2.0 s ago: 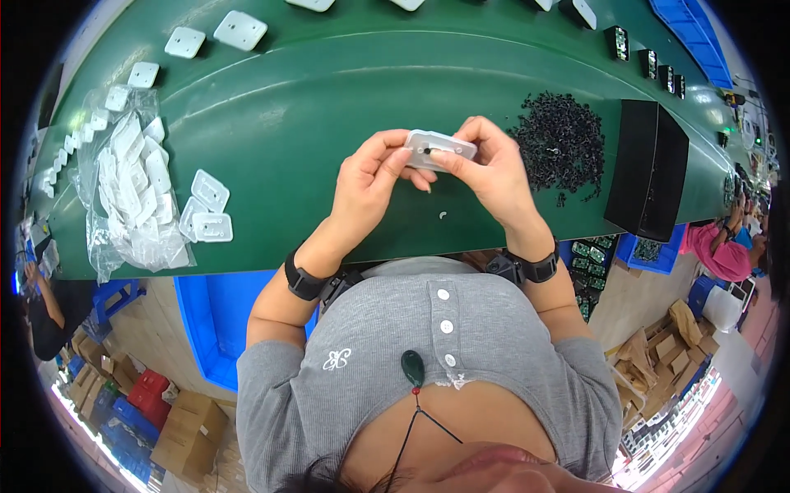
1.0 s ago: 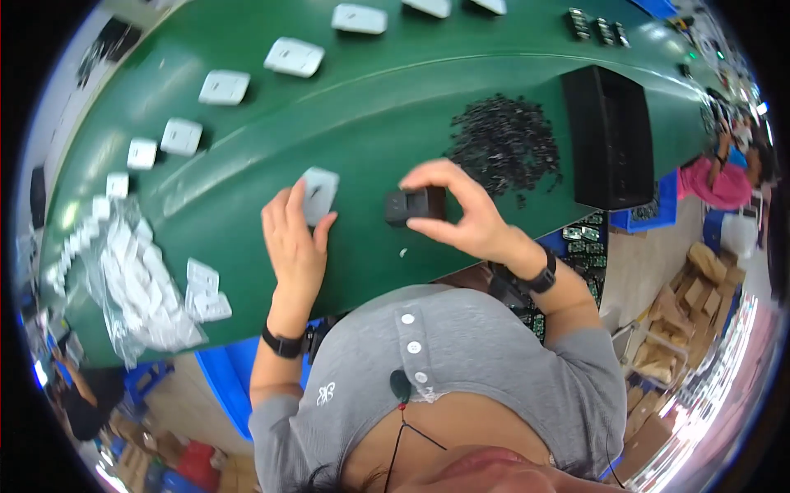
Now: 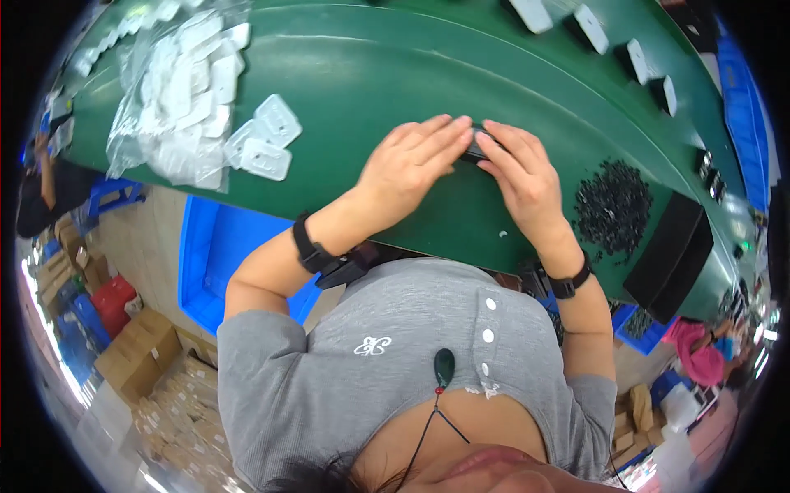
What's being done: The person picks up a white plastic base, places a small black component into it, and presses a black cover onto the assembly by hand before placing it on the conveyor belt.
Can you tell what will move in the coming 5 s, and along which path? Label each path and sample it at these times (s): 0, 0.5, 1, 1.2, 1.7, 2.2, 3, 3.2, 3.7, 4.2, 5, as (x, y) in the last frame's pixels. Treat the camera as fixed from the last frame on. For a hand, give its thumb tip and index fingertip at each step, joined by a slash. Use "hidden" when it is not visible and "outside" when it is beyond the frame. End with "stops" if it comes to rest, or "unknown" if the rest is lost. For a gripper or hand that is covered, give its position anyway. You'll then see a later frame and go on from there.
white plastic base: (497, 153) (518, 163) (695, 131) (679, 129) stops
white plastic base: (278, 120) (278, 120) (259, 112) (277, 101) (259, 100) (326, 82) (515, 150) (516, 160) (518, 186) (516, 154) (520, 165)
black plastic cover: (476, 145) (513, 143) hidden hidden hidden hidden hidden hidden (682, 124) stops
left hand: (445, 164)/(469, 132) (473, 166)/(469, 133) (276, 109)/(247, 95) (281, 106)/(269, 78) (266, 93)/(247, 85) (324, 93)/(317, 67) (503, 149)/(507, 141) (494, 149)/(497, 149) (506, 157)/(515, 153) (497, 160)/(501, 146) (501, 170)/(503, 162)
right hand: (487, 164)/(484, 136) (534, 155)/(548, 114) (686, 121)/(698, 117) (664, 117)/(668, 99) (667, 108)/(672, 90) (572, 177)/(594, 170) (515, 150)/(506, 156) (510, 155)/(508, 159) (525, 176)/(532, 169) (521, 174)/(529, 172) (518, 175)/(537, 175)

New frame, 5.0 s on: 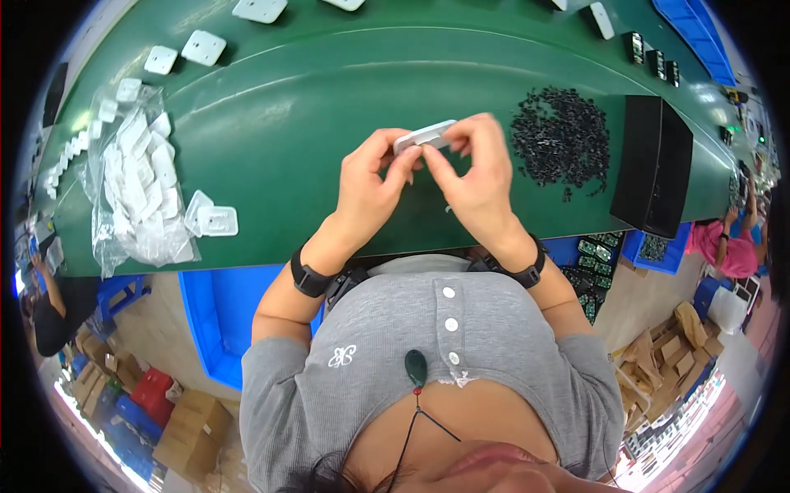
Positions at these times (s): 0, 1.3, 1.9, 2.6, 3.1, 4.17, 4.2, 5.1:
white plastic base: (425, 137) (338, 132) (389, 122) (397, 121) (403, 119) (608, 30) (608, 31) (605, 20)
white plastic base: (217, 221) (217, 221) (217, 221) (217, 221) (217, 221) (213, 240) (213, 240) (401, 149)
black plastic cover: (634, 48) (584, 13) (464, 173) (388, 131) (396, 106) (594, 28) (595, 29) (592, 21)
small black component: hidden (339, 123) (394, 123) hidden hidden hidden hidden hidden
left hand: (414, 149)/(414, 141) (337, 122)/(326, 98) (361, 142)/(371, 112) (350, 158)/(368, 123) (382, 136)/(370, 113) (204, 237)/(188, 234) (203, 237)/(189, 234) (380, 152)/(376, 150)
right hand: (431, 146)/(448, 138) (571, 19)/(586, 6) (471, 188)/(474, 162) (405, 141)/(386, 118) (410, 111)/(403, 76) (611, 25)/(607, 18) (611, 25)/(607, 18) (514, 121)/(525, 114)

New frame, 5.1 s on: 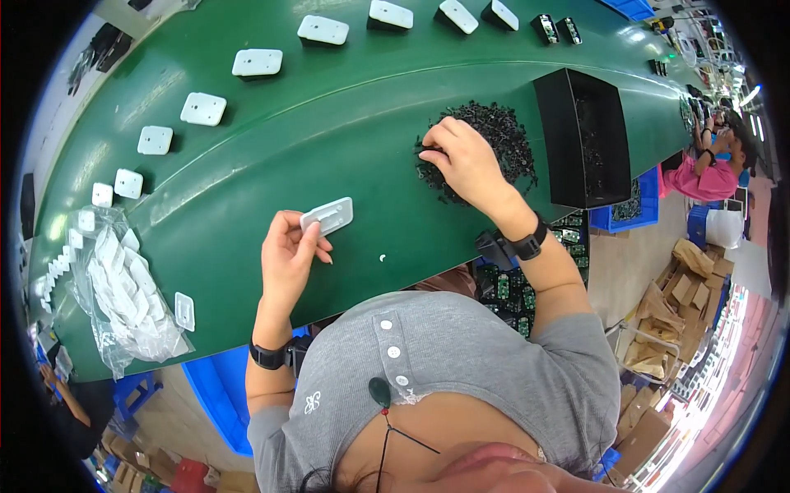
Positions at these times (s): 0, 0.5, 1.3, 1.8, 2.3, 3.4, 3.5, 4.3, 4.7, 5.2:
white plastic base: (326, 217) (349, 202) (386, 159) (401, 164) (376, 175) (353, 176) (354, 177) (363, 202) (293, 214) (277, 221)
black plastic cover: (544, 28) (544, 28) (544, 28) (544, 28) (544, 28) (544, 28) (544, 28) (544, 28) (544, 28) (523, 9)
small black component: hidden (419, 151) (406, 164) (396, 175) (371, 185) (353, 186) (352, 187) (304, 204) (285, 212) (271, 218)
left hand: (311, 224)/(307, 222) (336, 208)/(331, 202) (374, 178)/(375, 175) (379, 179)/(378, 156) (363, 191)/(364, 182) (348, 196)/(348, 191) (348, 196)/(348, 192) (348, 205)/(349, 204) (261, 201)/(270, 193) (259, 217)/(247, 201)
right hand: (426, 153)/(434, 143) (422, 143)/(429, 143) (386, 174)/(392, 162) (409, 176)/(414, 173) (380, 185)/(387, 182) (360, 182)/(372, 183) (359, 182)/(371, 183) (362, 205)/(369, 193) (415, 103)/(429, 60) (523, 21)/(534, 4)

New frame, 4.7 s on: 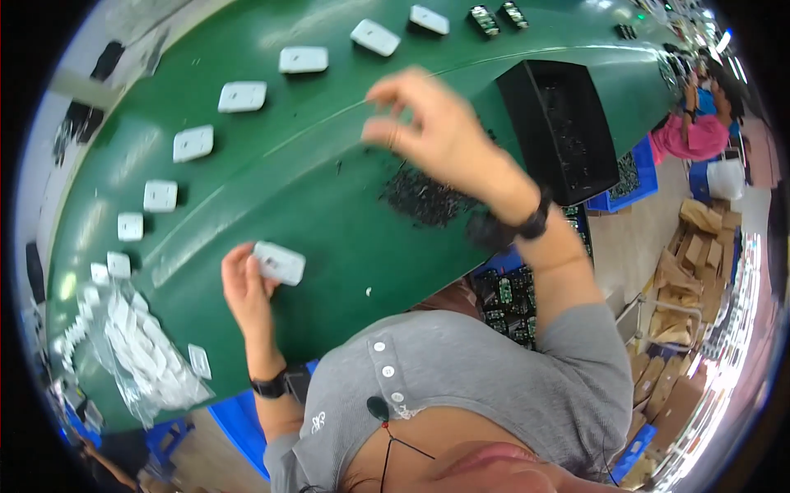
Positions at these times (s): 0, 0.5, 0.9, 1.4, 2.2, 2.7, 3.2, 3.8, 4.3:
white plastic base: (278, 263) (266, 271) (272, 252) (283, 269) hidden hidden hidden (384, 92) (460, 21)
black plastic cover: (484, 21) (475, 3) (374, 257) (308, 264) (290, 265) (293, 264) (302, 253) (370, 71) (450, 28)
left hand: (247, 255)/(254, 244) (249, 268)/(235, 254) (280, 273)/(257, 254) (270, 286)/(255, 260) (274, 286)/(275, 261) (268, 286)/(274, 256) (299, 280)/(279, 257) (201, 341)/(177, 338) (207, 361)/(193, 353)
right hand: (368, 137)/(375, 88) (477, 15)/outside (372, 280)/(357, 249) (324, 268)/(303, 253) (309, 264)/(284, 257) (308, 265)/(283, 259) (311, 258)/(286, 250) (382, 101)/(380, 48) (459, 18)/(452, 10)

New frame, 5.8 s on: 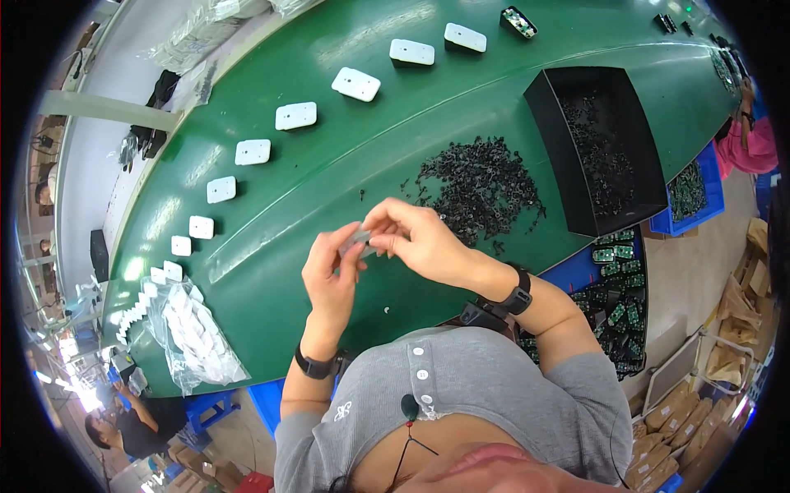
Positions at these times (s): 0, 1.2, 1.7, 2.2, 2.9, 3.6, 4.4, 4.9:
white plastic base: (354, 242) (343, 258) (339, 268) (334, 271) (302, 274) (320, 257) hidden hidden
black plastic cover: (518, 23) (518, 23) (518, 23) (518, 23) (484, 22) (390, 249) (371, 242) (375, 243)
small black component: hidden (339, 262) (341, 271) (326, 270) (297, 270) (317, 253) hidden hidden
left hand: (356, 244)/(356, 229) (338, 270)/(339, 261) (333, 275)/(336, 277) (308, 265)/(312, 247) (284, 262)/(285, 257) (326, 271)/(291, 252) (314, 273)/(315, 244) (314, 271)/(324, 246)
right hand: (374, 237)/(370, 231) (347, 266)/(350, 261) (344, 272)/(349, 245) (350, 255)/(349, 228) (476, 27)/(474, 8) (384, 272)/(358, 255) (356, 267)/(331, 248) (350, 268)/(329, 248)

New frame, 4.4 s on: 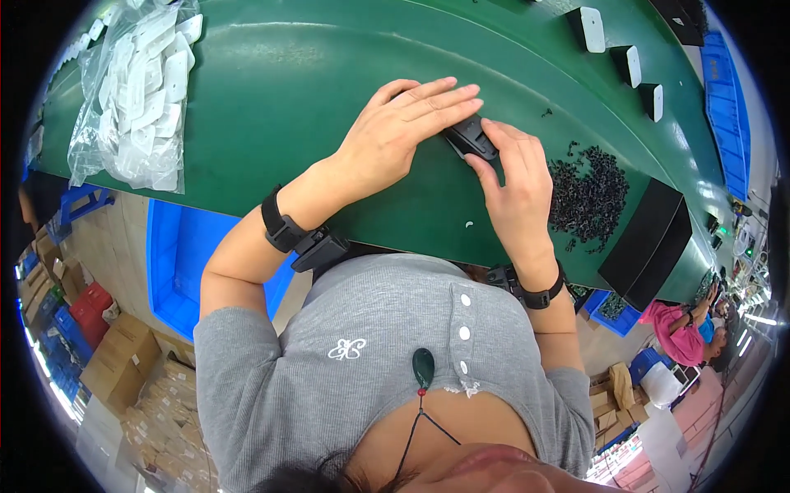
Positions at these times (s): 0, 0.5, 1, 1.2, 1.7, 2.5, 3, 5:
white plastic base: hidden hidden (451, 145) (448, 140) (594, 141) (675, 154) (673, 161) (673, 161)
black plastic cover: (469, 136) (466, 137) (465, 139) (465, 144) (473, 146) (611, 149) (661, 157) (661, 157)
clear bag of white bases: (138, 105) (138, 105) (138, 105) (138, 105) (138, 105) (138, 105) (174, 65) (181, 100)
left hand: (423, 120)/(474, 100) (419, 117)/(466, 108) (418, 104)/(478, 107) (421, 104)/(478, 110) (434, 138)/(477, 116) (373, 17)/outside (105, 126)/(105, 149) (117, 166)/(120, 157)
right hand: (476, 158)/(486, 123) (471, 153)/(482, 119) (469, 153)/(486, 121) (468, 155)/(484, 123) (467, 155)/(488, 123) (675, 154)/(677, 134) (694, 110)/(699, 98) outside

